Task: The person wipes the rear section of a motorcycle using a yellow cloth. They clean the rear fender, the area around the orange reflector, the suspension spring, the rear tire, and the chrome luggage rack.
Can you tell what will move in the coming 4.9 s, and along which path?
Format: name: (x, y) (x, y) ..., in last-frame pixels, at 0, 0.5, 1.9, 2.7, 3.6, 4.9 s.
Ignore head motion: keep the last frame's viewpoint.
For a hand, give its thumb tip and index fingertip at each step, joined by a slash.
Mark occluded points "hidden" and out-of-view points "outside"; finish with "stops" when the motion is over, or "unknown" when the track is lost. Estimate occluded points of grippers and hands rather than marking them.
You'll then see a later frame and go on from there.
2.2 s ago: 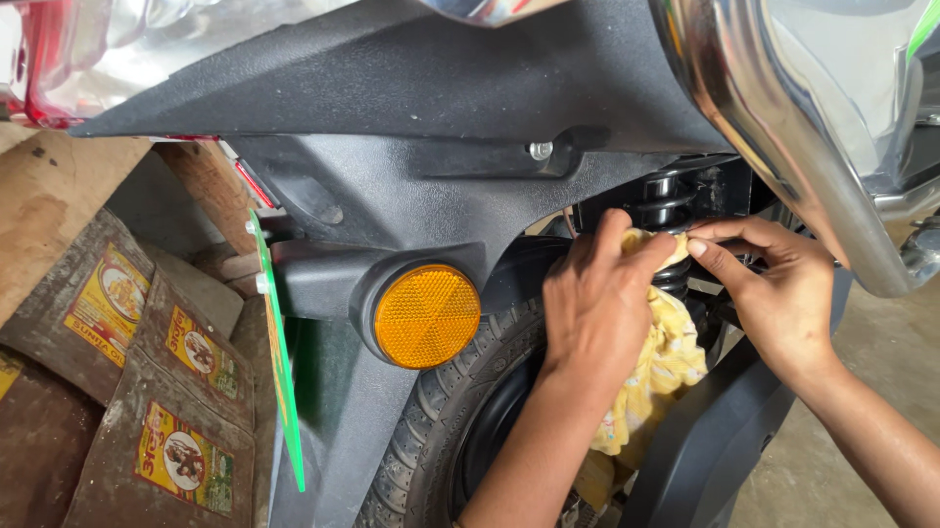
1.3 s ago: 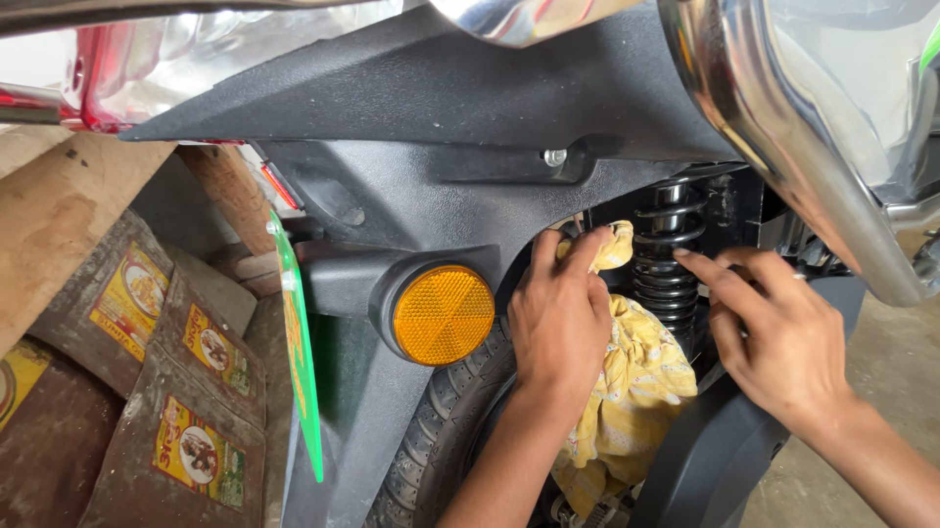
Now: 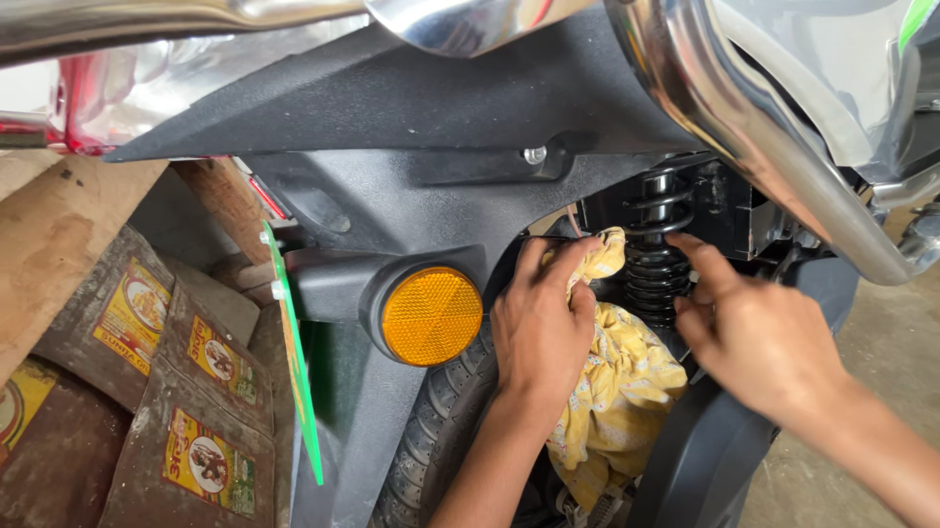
yellow patterned cloth: (620, 381) (614, 387) (657, 369) (598, 377) (599, 381) (646, 369)
left hand: (576, 288)/(590, 243) (571, 292)/(585, 245) (672, 288)/(675, 250) (716, 265)/(718, 252) (718, 274)/(717, 259) (643, 299)/(661, 263)
right hand: (686, 308)/(684, 238) (680, 310)/(684, 230) (698, 261)/(697, 245) (728, 256)/(729, 256) (724, 266)/(718, 271) (674, 322)/(674, 314)

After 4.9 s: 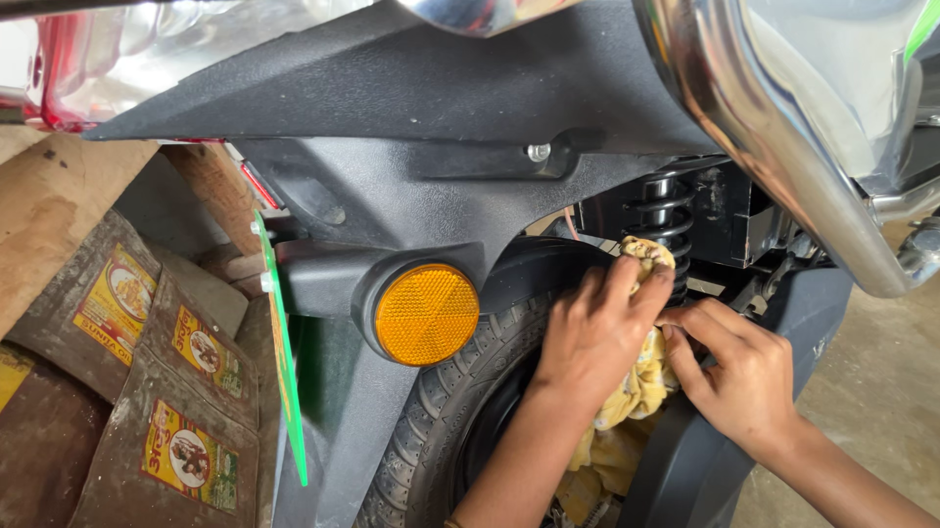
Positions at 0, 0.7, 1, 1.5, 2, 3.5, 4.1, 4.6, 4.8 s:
yellow patterned cloth: (640, 375) (631, 397) (644, 389) (637, 391) (662, 385) (656, 398) (663, 399) (664, 407) (672, 401)
left hand: (639, 304)/(659, 269) (650, 280)/(662, 262) (645, 283)/(662, 254) (663, 281)/(653, 254) (666, 273)/(684, 254) (670, 280)/(668, 279) (639, 289)/(644, 265) (645, 301)/(653, 275) (673, 288)/(682, 267)
right hand: (670, 329)/(670, 321) (679, 285)/(681, 257) (686, 274)/(690, 254) (693, 275)/(689, 263) (694, 264)/(719, 265) (714, 296)/(707, 270) (698, 299)/(696, 270) stops

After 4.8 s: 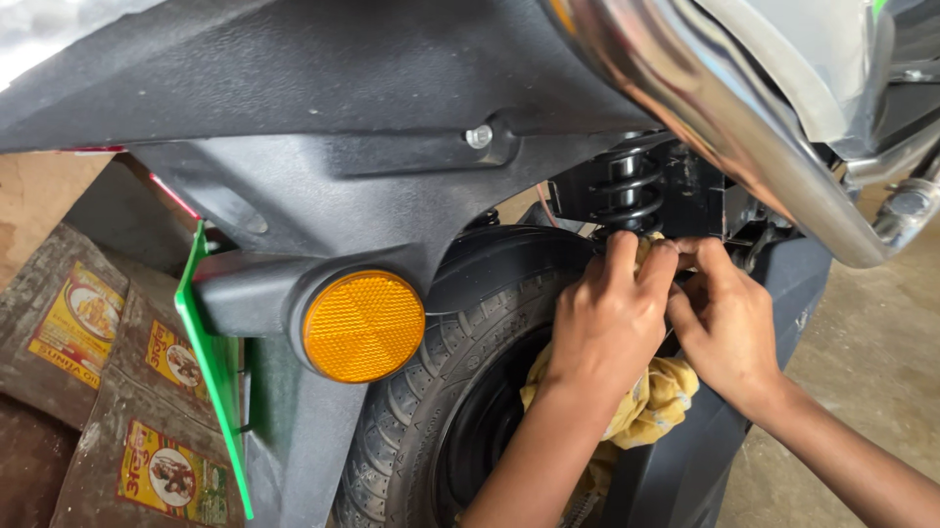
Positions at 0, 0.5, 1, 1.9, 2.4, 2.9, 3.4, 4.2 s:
yellow patterned cloth: (651, 399) (648, 396) (648, 417) (641, 407) (634, 399) (561, 392) (556, 406) (641, 376)
left hand: (648, 274)/(657, 251) (618, 285)/(625, 251) (629, 292)/(644, 263) (623, 270)/(620, 248) (602, 261)/(597, 239) (654, 289)/(650, 257) (651, 281)/(645, 253) (592, 268)/(598, 256)
right hand: (674, 289)/(675, 247) (675, 293)/(674, 249) (676, 302)/(673, 255) (676, 302)/(673, 256) (677, 302)/(671, 258) (660, 303)/(671, 261) (672, 309)/(678, 263) (628, 324)/(639, 254)

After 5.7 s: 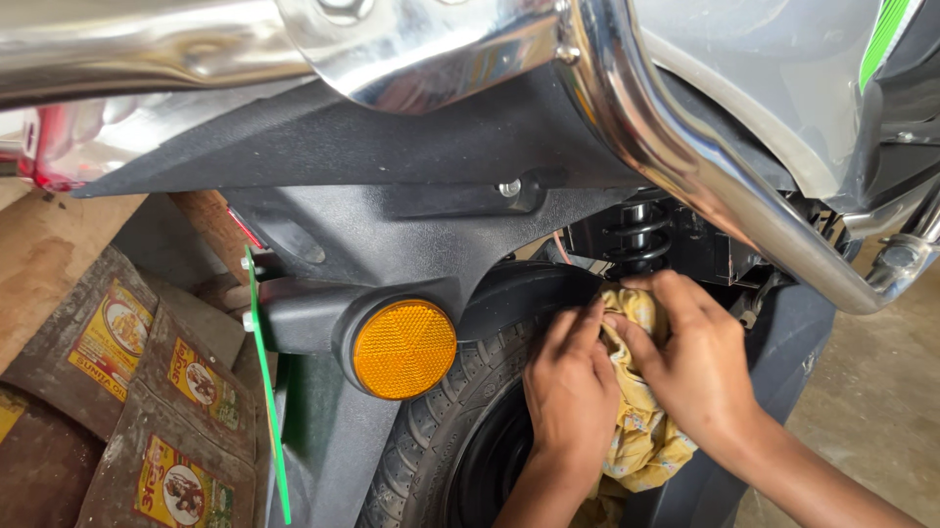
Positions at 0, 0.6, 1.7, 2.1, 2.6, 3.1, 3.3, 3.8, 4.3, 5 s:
yellow patterned cloth: (640, 403) (684, 384) (596, 397) (654, 370) (642, 322) (610, 390) (600, 357) (675, 389) (599, 487) (748, 430)
left hand: (593, 340)/(597, 299) (660, 329)/(662, 298) (644, 440)/(579, 375) (615, 390)/(604, 333) (623, 361)/(640, 300) (584, 342)/(592, 309) (564, 291)/(574, 255) (617, 356)/(625, 332) (599, 367)/(619, 358) (743, 412)/(718, 348)
right hand: (612, 320)/(634, 287) (679, 292)/(692, 275) (585, 377)/(580, 342) (727, 351)/(716, 315) (661, 349)/(658, 286) (629, 418)/(626, 326) (595, 414)/(598, 281) (714, 420)/(698, 326) (640, 504)/(606, 474) (728, 422)/(725, 362)

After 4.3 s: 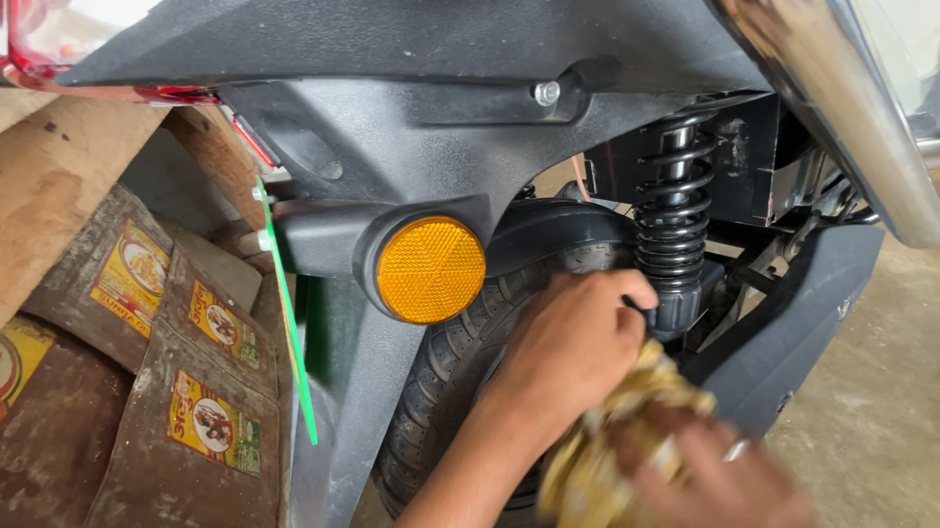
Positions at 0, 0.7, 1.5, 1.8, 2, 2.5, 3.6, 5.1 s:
yellow patterned cloth: (617, 440) (782, 382) (724, 413) (761, 355) (788, 326) (740, 373) (746, 368) (742, 380)
left hand: (627, 313)/(648, 306) (783, 362)/(756, 296) (732, 494)/(715, 355) (733, 470)/(732, 341) (754, 425)/(758, 351) (720, 422)/(681, 365) (714, 419)/(680, 344) (702, 447)/(685, 355)
right hand: (659, 457)/(625, 427) (757, 376)/(760, 313) (717, 458)/(710, 419) (766, 401)/(772, 329) (800, 348)/(800, 283) (767, 412)/(753, 382) (745, 428)/(749, 369) (720, 392)/(733, 342)

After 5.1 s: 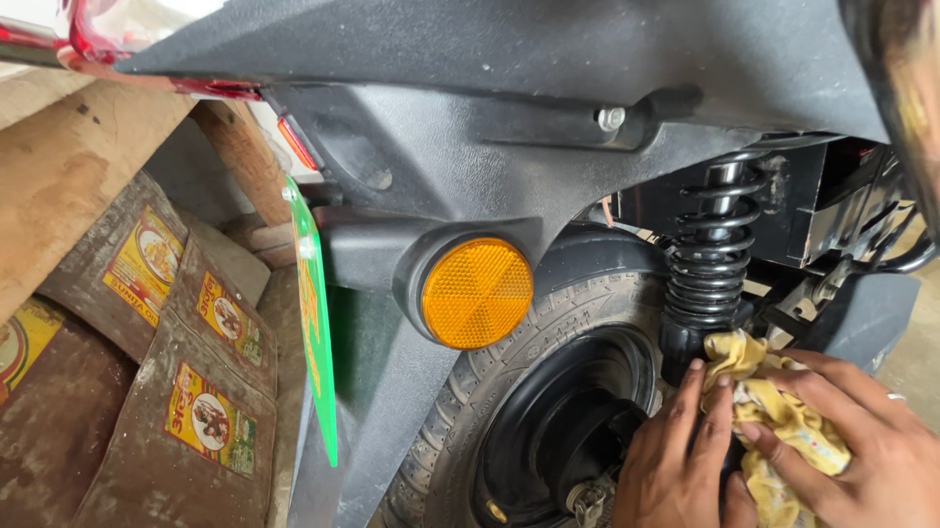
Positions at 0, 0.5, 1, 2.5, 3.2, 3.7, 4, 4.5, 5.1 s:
yellow patterned cloth: (773, 418) (770, 405) (759, 437) (735, 426) (754, 443) (782, 393) (793, 391) (787, 359) (813, 333)
left hand: (729, 487)/(713, 388) (731, 501)/(714, 378) (727, 506)/(704, 379) (702, 493)/(680, 364) (707, 511)/(693, 375) (702, 506)/(697, 379) (740, 491)/(738, 375) (744, 430)/(750, 383) (752, 436)/(758, 385)
right hand: (748, 429)/(764, 377) (758, 395)/(764, 355) (728, 442)/(726, 338) (730, 440)/(733, 371) (743, 446)/(759, 394) (771, 359)/(786, 329) (778, 358)/(795, 324) (771, 346)/(791, 315) (798, 311)/(831, 282)

